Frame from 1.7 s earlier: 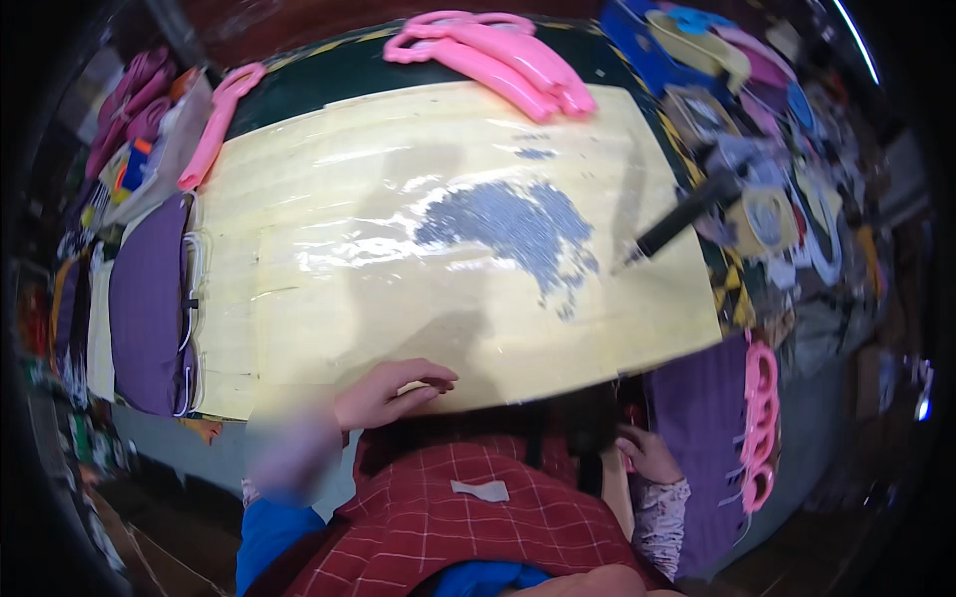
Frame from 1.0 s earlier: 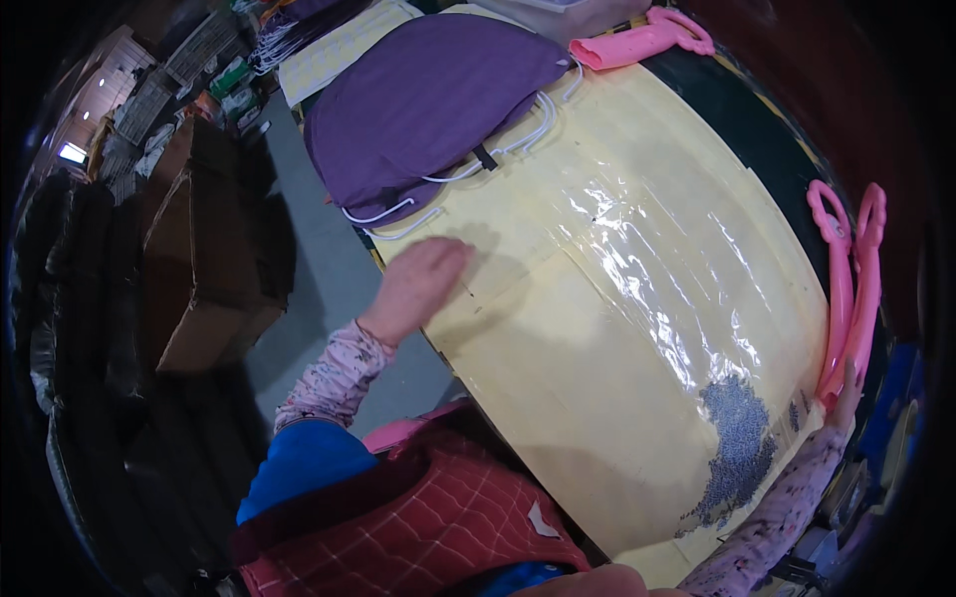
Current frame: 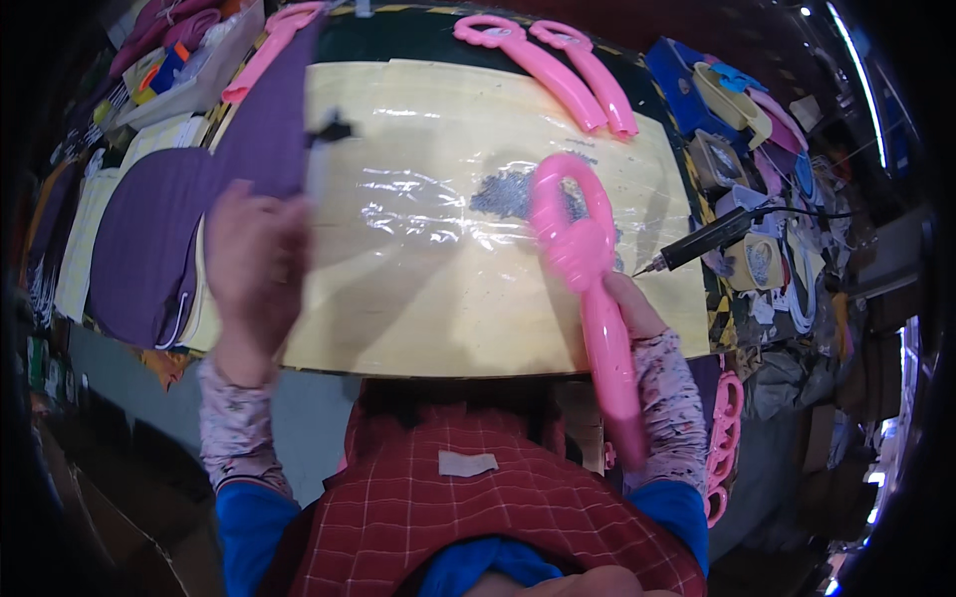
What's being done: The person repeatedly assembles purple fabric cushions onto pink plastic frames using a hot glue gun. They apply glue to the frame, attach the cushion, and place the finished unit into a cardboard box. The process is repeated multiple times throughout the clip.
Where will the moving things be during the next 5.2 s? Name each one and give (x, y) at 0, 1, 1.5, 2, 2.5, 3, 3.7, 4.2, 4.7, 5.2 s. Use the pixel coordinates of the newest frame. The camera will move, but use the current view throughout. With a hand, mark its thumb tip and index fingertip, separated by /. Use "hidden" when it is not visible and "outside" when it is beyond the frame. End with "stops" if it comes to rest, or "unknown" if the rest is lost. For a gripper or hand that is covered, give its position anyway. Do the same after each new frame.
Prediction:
pink plastic frame with ring: (595, 298) (577, 319) (530, 335) (503, 332) (498, 365) (500, 351) (522, 338) stops
purple fabric cover with wire: (269, 127) (386, 245) (410, 186) (435, 187) (478, 195) (443, 191) stops
left hand: (293, 223)/(299, 195) (491, 381)/(515, 349) (365, 331)/(355, 292) (509, 255)/(497, 241) (488, 280)/(469, 273) (507, 254)/(496, 251) (583, 291)/(581, 288) (506, 288)/(512, 278) (429, 358)/(429, 345) (442, 362)/(452, 341)
right hand: (599, 274)/(577, 279) (589, 311)/(569, 316) (520, 338)/(518, 326) (542, 279)/(548, 261) (536, 308)/(556, 299) (566, 286)/(566, 273) (595, 299)/(599, 296) (593, 291)/(596, 285) (554, 286)/(550, 274) (634, 266)/(637, 251)

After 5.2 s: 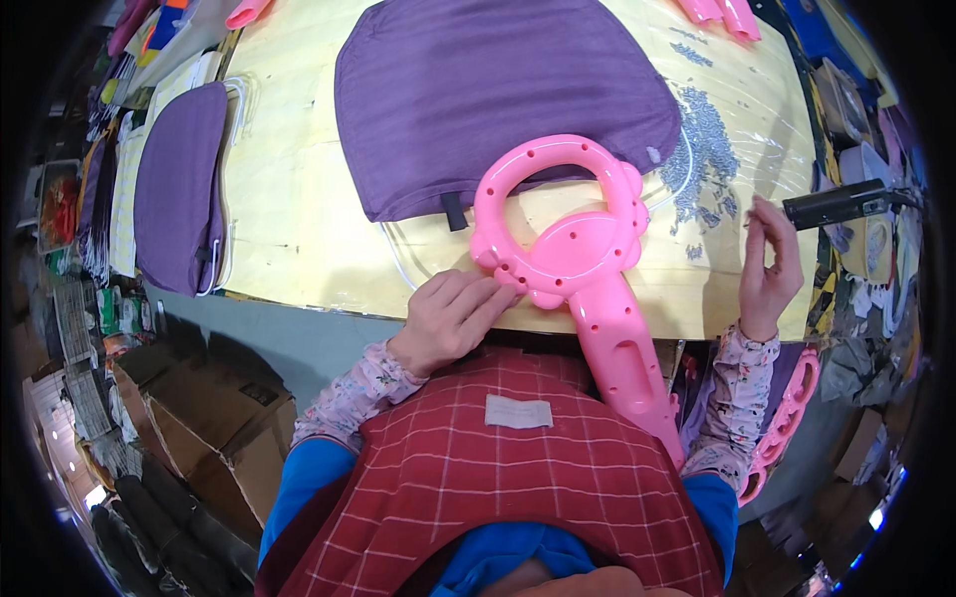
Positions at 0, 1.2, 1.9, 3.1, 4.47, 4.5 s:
pink plastic frame with ring: (597, 291) (594, 278) (624, 256) (631, 259) (684, 289) (695, 315)
black electric screwdriver: (836, 204) (795, 258) (715, 276) (633, 207) (843, 199) (843, 199)
left hand: (498, 306)/(511, 285) (613, 338)/(646, 326) (637, 321)/(648, 315) (640, 325)/(653, 318) outside unknown
right hand: (759, 223)/(766, 204) (805, 319)/(787, 174) (716, 370)/(662, 165) (618, 297)/(554, 149) (682, 478)/(709, 438) (700, 506)/(728, 466)

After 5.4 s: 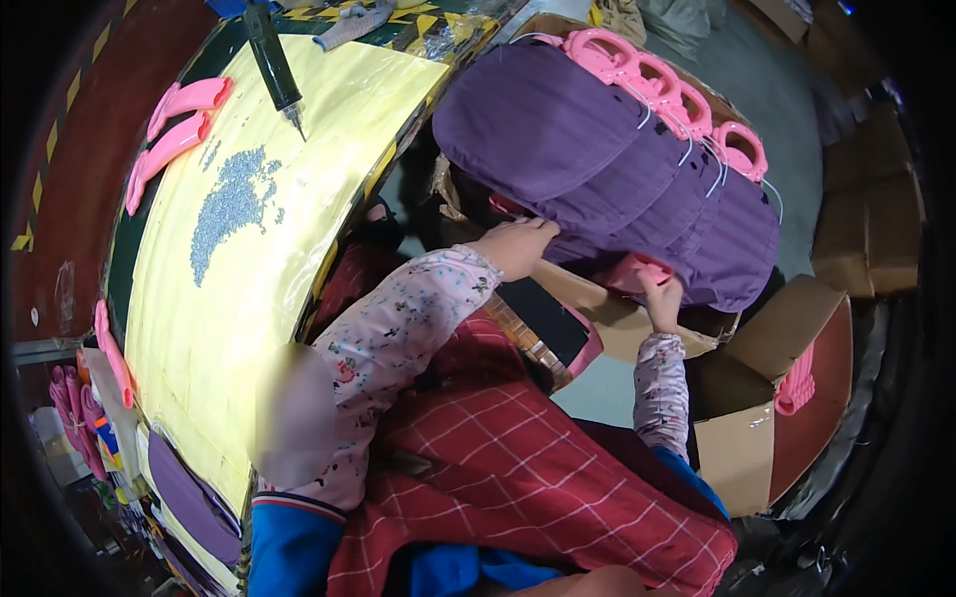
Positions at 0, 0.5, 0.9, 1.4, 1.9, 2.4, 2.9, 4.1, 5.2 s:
pink plastic frame with ring: (645, 272) (742, 159) hidden hidden hidden hidden hidden hidden hidden
pink plastic frame with ring: (164, 154) (164, 154) (164, 154) (180, 138) (242, 184) (267, 234) (267, 251) (275, 250) (246, 339)
purple fabric cover with wire: (702, 239) (732, 260) hidden hidden hidden hidden hidden hidden hidden
purple fabric cover with wire: (191, 500) (191, 500) (191, 500) (191, 500) (149, 479) (173, 387) (181, 370) (187, 368) (188, 314)
left hand: (543, 250)/(559, 228) (277, 339)/(278, 318) (256, 377)/(247, 365) (242, 493)/(232, 489) (172, 490)/(167, 487) (239, 366)/(220, 351) (258, 356)/(233, 336) (259, 356)/(233, 336) (229, 293)/(221, 293)
right hand: (644, 270)/(648, 262) (630, 288)/(628, 279) (236, 128)/(227, 111) (206, 120)/(221, 110) (260, 117)/(263, 155) (287, 213)/(304, 204) (297, 224)/(308, 234) (292, 233)/(305, 236) (263, 271)/(258, 251)

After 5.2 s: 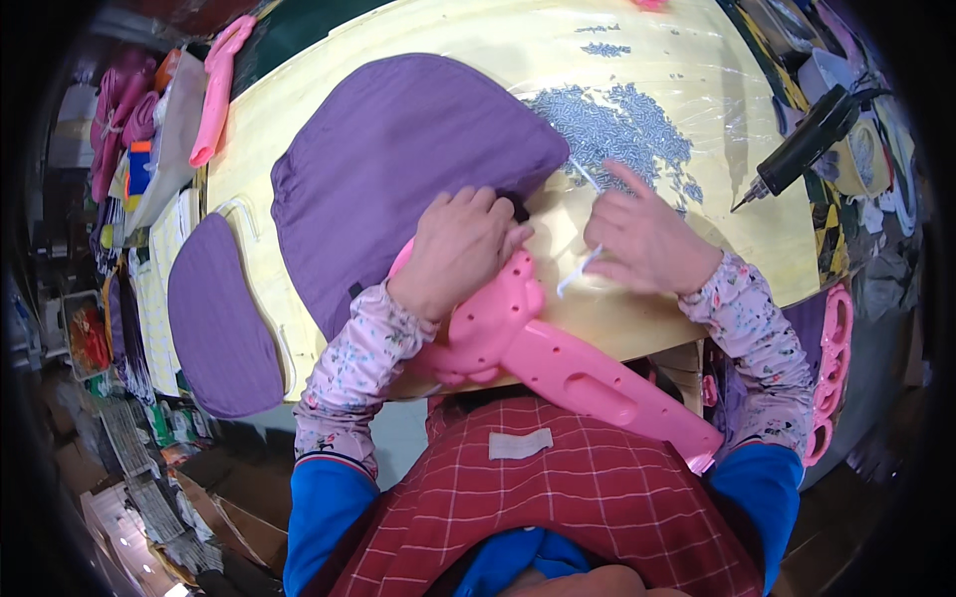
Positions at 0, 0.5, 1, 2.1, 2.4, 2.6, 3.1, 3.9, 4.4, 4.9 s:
pink plastic frame with ring: (523, 343) (533, 391) (522, 392) (583, 340) (583, 340) (583, 340) (586, 327) (589, 325) (579, 317) (576, 318)
purple fabric cover with wire: (403, 172) (446, 170) (470, 162) (455, 156) stops
black electric screwdriver: (807, 142) (807, 142) (807, 142) (807, 142) (807, 142) (807, 142) (807, 142) (822, 170) (751, 263) (742, 246)
left hand: (519, 241)/(503, 224) (508, 302)/(499, 290) (506, 265)/(501, 263) (638, 232)/(645, 230) (636, 223)/(651, 217) (521, 263)/(527, 256) (493, 366)/(493, 358) (609, 356)/(635, 338) (608, 360)/(633, 339) (604, 365)/(635, 341)
right hand: (588, 273)/(604, 249) (567, 311)/(595, 291) (566, 305)/(588, 304) (667, 231)/(671, 226) (671, 242)/(673, 229) (629, 256)/(632, 241) (688, 232)/(679, 209) (802, 154)/(809, 136) (749, 351)/(731, 189) (699, 277)/(658, 186)

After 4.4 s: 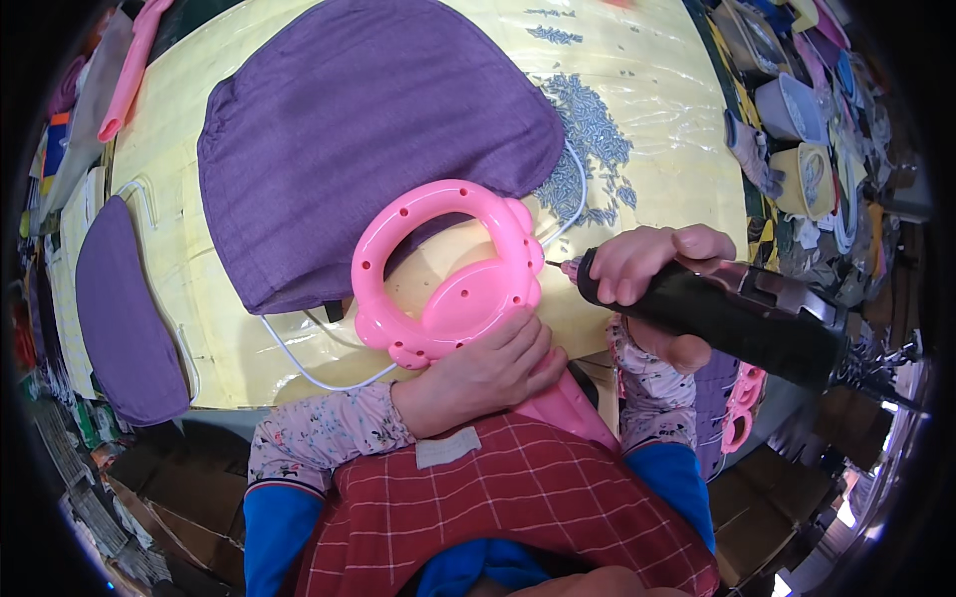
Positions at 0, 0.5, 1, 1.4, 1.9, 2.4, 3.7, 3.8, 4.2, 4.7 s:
pink plastic frame with ring: (493, 316) (489, 318) (486, 307) (489, 303) (494, 301) (517, 279) (505, 305) (505, 305) (704, 507) (681, 579)
purple fabric cover with wire: (370, 142) (370, 142) (370, 142) (370, 142) (370, 142) (370, 142) (363, 106) (349, 66) (671, 274) (717, 533)
black electric screwdriver: (710, 306) (696, 278) (696, 272) (690, 227) (666, 199) (494, 444) (752, 164) stops
left hand: (526, 367)/(552, 347) (521, 371)/(555, 348) (512, 370)/(553, 349) (513, 371)/(554, 349) (519, 368)/(549, 349) (554, 343)/(571, 331) (250, 209)/(252, 174) (228, 223)/(226, 179) unknown
right hand: (692, 388)/(693, 215) (644, 308)/(602, 196) (607, 328)/(610, 203) (630, 302)/(575, 174) (615, 266)/(568, 155) (536, 495)/(455, 315) (715, 223)/(732, 202) (660, 337)/(661, 312) outside/(747, 558) (692, 589)/(721, 586)

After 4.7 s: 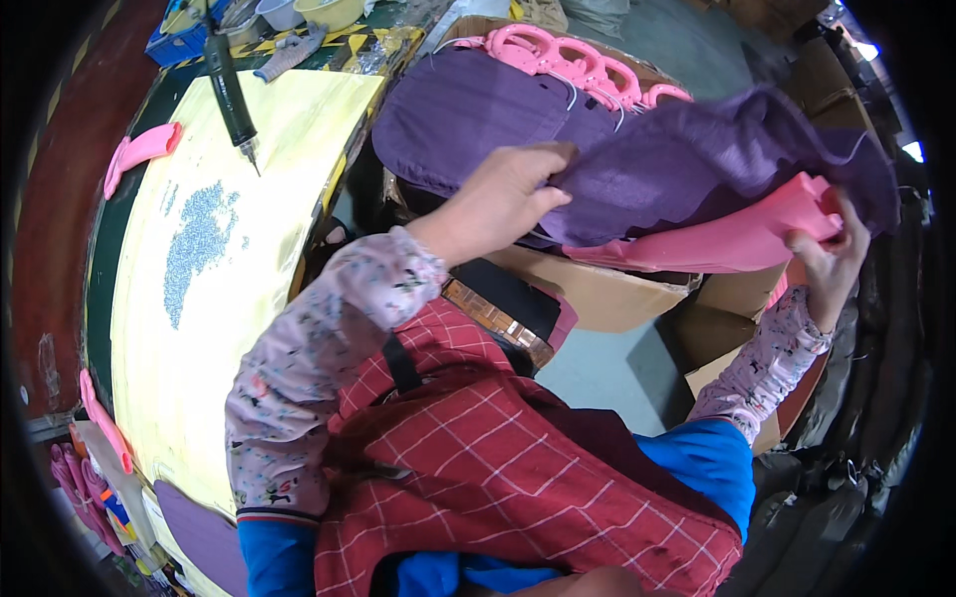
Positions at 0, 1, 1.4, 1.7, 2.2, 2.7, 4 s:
pink plastic frame with ring: (717, 242) (635, 249) (631, 254) (633, 265) hidden hidden hidden
purple fabric cover with wire: (717, 164) (616, 228) (627, 222) (635, 239) (665, 295) (643, 295) hidden
left hand: (569, 202)/(561, 175) (474, 236)/(487, 208) (502, 247)/(509, 222) (540, 262)/(543, 241) (591, 309)/(603, 301) (551, 309)/(535, 306) (244, 393)/(232, 369)
right hand: (780, 232)/(814, 183) (635, 249)/(658, 221) (642, 259)/(653, 231) (644, 273)/(655, 252) (679, 320)/(686, 308) (662, 312)/(666, 297) (457, 242)/(458, 229)

